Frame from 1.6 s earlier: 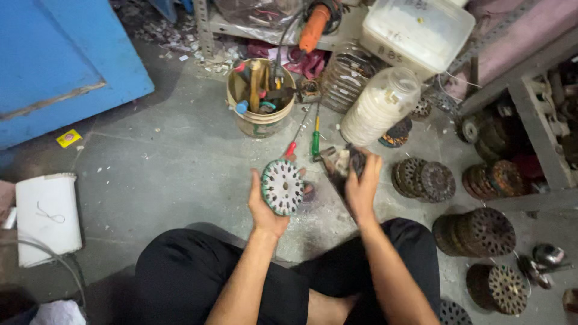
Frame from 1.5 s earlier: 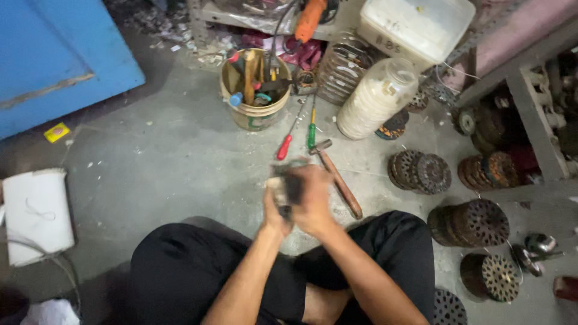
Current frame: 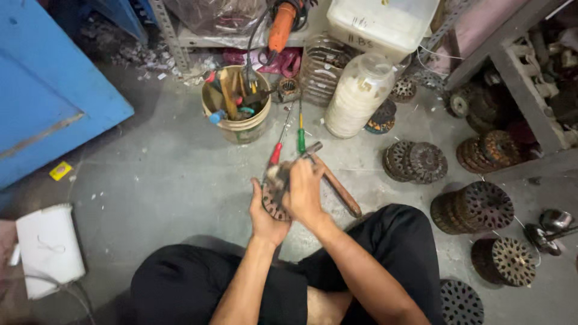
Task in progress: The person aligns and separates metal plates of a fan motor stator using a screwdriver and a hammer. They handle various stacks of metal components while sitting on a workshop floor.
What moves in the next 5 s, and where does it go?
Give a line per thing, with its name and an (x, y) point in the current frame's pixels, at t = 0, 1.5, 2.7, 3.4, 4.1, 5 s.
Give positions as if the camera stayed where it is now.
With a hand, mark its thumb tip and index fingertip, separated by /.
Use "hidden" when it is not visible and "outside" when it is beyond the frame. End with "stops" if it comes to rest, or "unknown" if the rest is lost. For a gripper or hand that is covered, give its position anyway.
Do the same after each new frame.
green-edged stator with copper-coloured face: (275, 199) (442, 205) (460, 301) stops
dark grey rag: (284, 176) (333, 168) (333, 168) (333, 168) (337, 163) (341, 166)
dark rusty stator core: (428, 162) (428, 162) (428, 162) (385, 171) (265, 204) (274, 190)
left hand: (253, 180)/(285, 167) (228, 159)/(257, 156) (280, 184)/(291, 183) (282, 187)/(303, 176) (244, 187)/(262, 173) (250, 189)/(274, 161)
right hand: (284, 189)/(283, 168) (410, 231)/(430, 190) (450, 245)/(469, 221) (374, 199)/(396, 150) (334, 175)/(337, 152) (263, 231)/(288, 165)

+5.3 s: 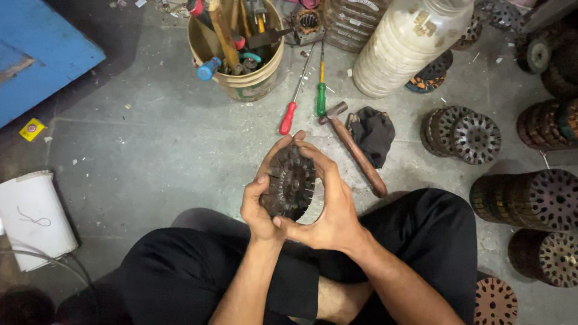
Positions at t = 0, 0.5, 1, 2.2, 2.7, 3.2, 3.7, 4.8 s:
dark rusty stator core: (289, 183) (296, 183) (299, 194) (292, 186) (276, 173) (209, 177) (194, 163) (172, 172)
red-handled screwdriver: (294, 99) (294, 99) (294, 99) (294, 99) (294, 99) (294, 99) (317, 135) (274, 254)
left hand: (259, 177)/(288, 136) (259, 178)/(295, 136) (295, 196)/(300, 148) (301, 177)/(285, 136) (226, 160)/(265, 128) (162, 173)/(202, 140) (145, 165)/(167, 138) (129, 184)/(143, 142)
right hand: (275, 221)/(308, 148) (271, 205)/(316, 145) (300, 212)/(319, 168) (304, 184)/(301, 177) (324, 125)/(328, 121) (304, 108)/(306, 91) (332, 139)/(336, 142) (304, 280)/(297, 262)

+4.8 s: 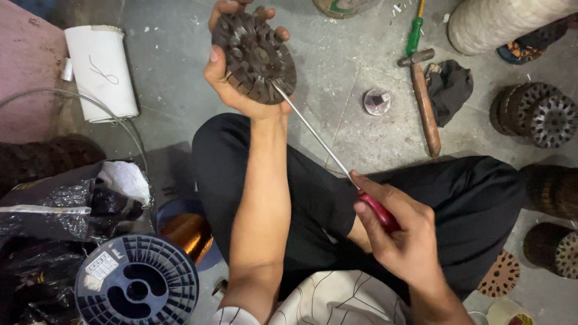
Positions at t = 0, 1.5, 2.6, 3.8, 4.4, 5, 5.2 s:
dark rusty stator core: (255, 58) (274, 69) (298, 61) (290, 65) (302, 69) (292, 76) (287, 73)
red-handled screwdriver: (341, 169) (331, 166) (321, 170) (343, 167) (338, 149) (346, 161) (358, 163)
left hand: (213, 56)/(234, 12) (208, 58)/(265, 9) (252, 53)/(290, 5) (250, 53)/(288, 12) (243, 44)/(304, 20) (241, 50)/(297, 33) (231, 53)/(295, 20)
right hand: (358, 204)/(357, 185) (352, 198)/(346, 187) (335, 195)/(324, 193) (355, 194)/(348, 178) (352, 185)/(338, 180) (356, 196)/(358, 188) (369, 201)/(374, 189)

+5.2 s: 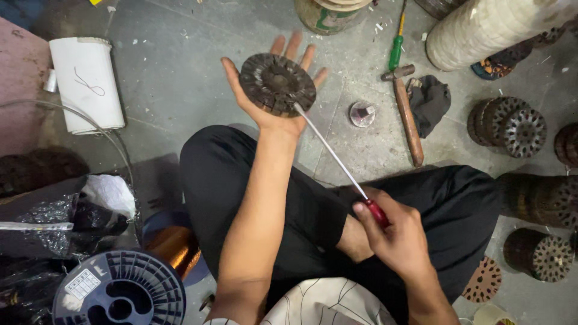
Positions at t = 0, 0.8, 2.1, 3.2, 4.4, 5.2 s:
dark rusty stator core: (277, 85) (276, 87) (281, 97) (282, 95) (310, 105) (319, 106)
red-handled screwdriver: (345, 171) (343, 169) (350, 150) (356, 151) (374, 128) (383, 148)
left hand: (224, 64)/(285, 36) (217, 72)/(274, 36) (239, 77)/(285, 63) (240, 76)/(279, 59) (275, 72)/(325, 52) (286, 74)/(327, 67)
right hand: (356, 207)/(361, 195) (358, 205)/(358, 174) (372, 184)/(367, 150) (373, 180)/(369, 147) (382, 168)/(385, 151) (331, 175)/(349, 146)

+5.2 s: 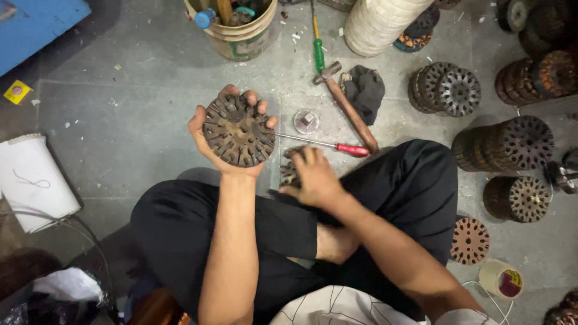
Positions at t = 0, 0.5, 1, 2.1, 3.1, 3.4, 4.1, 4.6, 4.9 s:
dark rusty stator core: (239, 130) (239, 133) (277, 121) (292, 120) (300, 113) (303, 113) (300, 116) (303, 114) (314, 121)
wooden-handled hammer: (350, 108) (350, 108) (350, 108) (354, 84) (342, 132) (347, 129) (335, 134) (368, 136) (363, 116)
thin slotted metal plate: (290, 172) (454, 122) (466, 61) (475, 62) stops
left hand: (197, 111)/(233, 93) (193, 117)/(235, 95) (248, 105)/(263, 97) (281, 107)/(279, 108) (291, 102)/(281, 105) (293, 102)/(282, 107) (291, 104)/(281, 108) (288, 101)/(296, 103) (306, 103)/(310, 103)
right hand: (289, 184)/(297, 151) (494, 138)/(511, 145) (469, 41)/(494, 40) (349, 95)/(357, 85) (341, 141)/(344, 140) (343, 140)/(348, 139) (337, 144)/(344, 142) (361, 124)/(363, 130) (352, 109)/(353, 103)

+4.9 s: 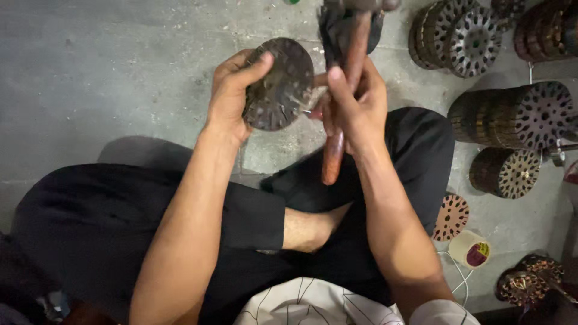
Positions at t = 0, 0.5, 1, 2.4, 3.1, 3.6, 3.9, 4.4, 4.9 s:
dark rusty stator core: (278, 84) (264, 65) (255, 63) (257, 75) (257, 69) (257, 67) stops
wooden-handled hammer: (347, 88) (320, 79) (314, 83) (323, 115) (317, 76) (313, 80) (307, 86) (313, 112) (343, 107)
left hand: (267, 56)/(275, 55) (278, 78)/(251, 52) (264, 70)/(243, 48) (256, 79)/(236, 58) (258, 74)/(235, 39) (255, 65)/(235, 53) (262, 63)/(232, 51) (260, 57)/(229, 49) (258, 60)/(226, 55)
right hand: (332, 74)/(336, 62) (297, 68)/(313, 57) (297, 84)/(307, 78) (310, 120)/(321, 120) (292, 84)/(309, 67) (287, 85)/(305, 68) (286, 89)/(299, 76) (307, 121)/(316, 110) (319, 127)/(326, 120)

